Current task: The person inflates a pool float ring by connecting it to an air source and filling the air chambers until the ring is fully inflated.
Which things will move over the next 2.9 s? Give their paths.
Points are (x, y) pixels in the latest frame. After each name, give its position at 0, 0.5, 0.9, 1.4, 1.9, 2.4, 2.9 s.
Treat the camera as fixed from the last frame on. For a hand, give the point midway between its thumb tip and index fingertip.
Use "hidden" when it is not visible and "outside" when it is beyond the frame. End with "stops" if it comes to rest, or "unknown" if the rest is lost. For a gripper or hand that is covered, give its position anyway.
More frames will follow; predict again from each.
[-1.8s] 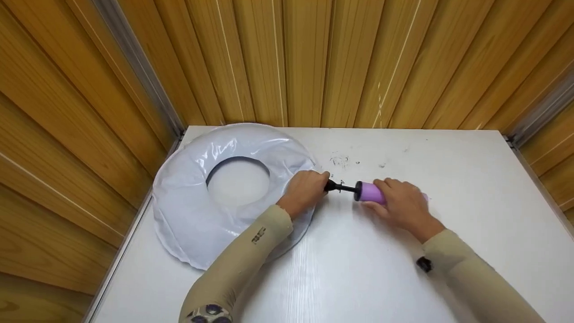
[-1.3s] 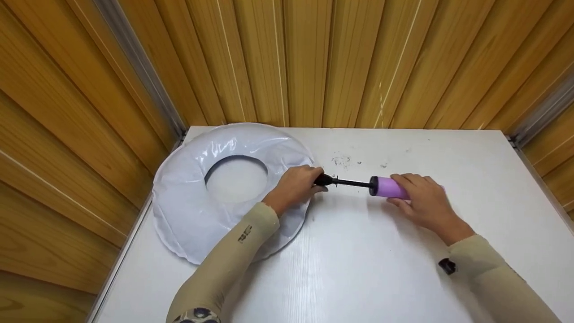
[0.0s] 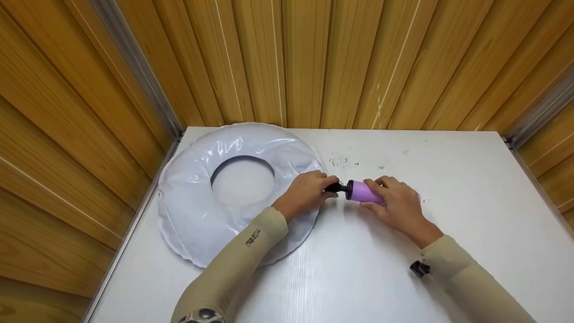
purple and black hand pump: hidden (380, 195) (381, 192) (376, 195) (393, 198) (382, 192) hidden

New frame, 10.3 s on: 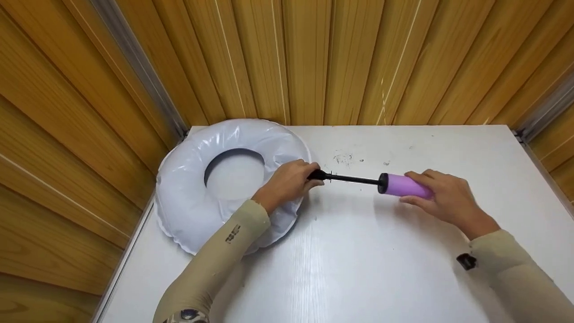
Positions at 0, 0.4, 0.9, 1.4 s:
purple and black hand pump: (396, 185) (376, 185) (370, 183) (382, 185)
left hand: (327, 183) (328, 184) (338, 185) (331, 182)
right hand: (404, 191) (397, 191) (391, 187) (414, 188)

